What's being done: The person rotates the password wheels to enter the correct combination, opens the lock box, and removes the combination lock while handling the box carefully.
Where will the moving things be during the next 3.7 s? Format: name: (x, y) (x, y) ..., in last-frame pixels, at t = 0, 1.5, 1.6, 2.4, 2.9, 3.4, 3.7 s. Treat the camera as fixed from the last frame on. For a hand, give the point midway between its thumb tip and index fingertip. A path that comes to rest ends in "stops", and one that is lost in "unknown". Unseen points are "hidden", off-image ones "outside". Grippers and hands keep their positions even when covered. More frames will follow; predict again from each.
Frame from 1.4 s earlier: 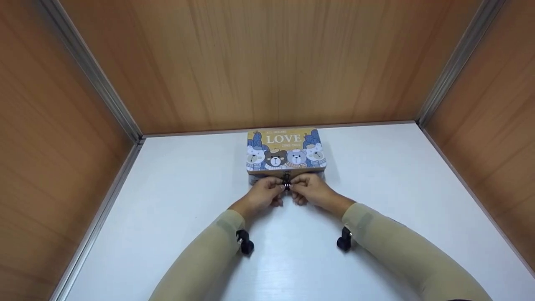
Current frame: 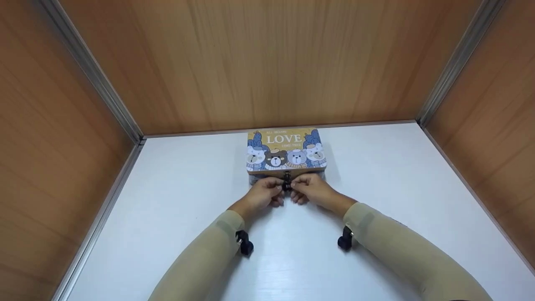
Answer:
right hand: (286, 188) (282, 188) (282, 189) (279, 188) stops

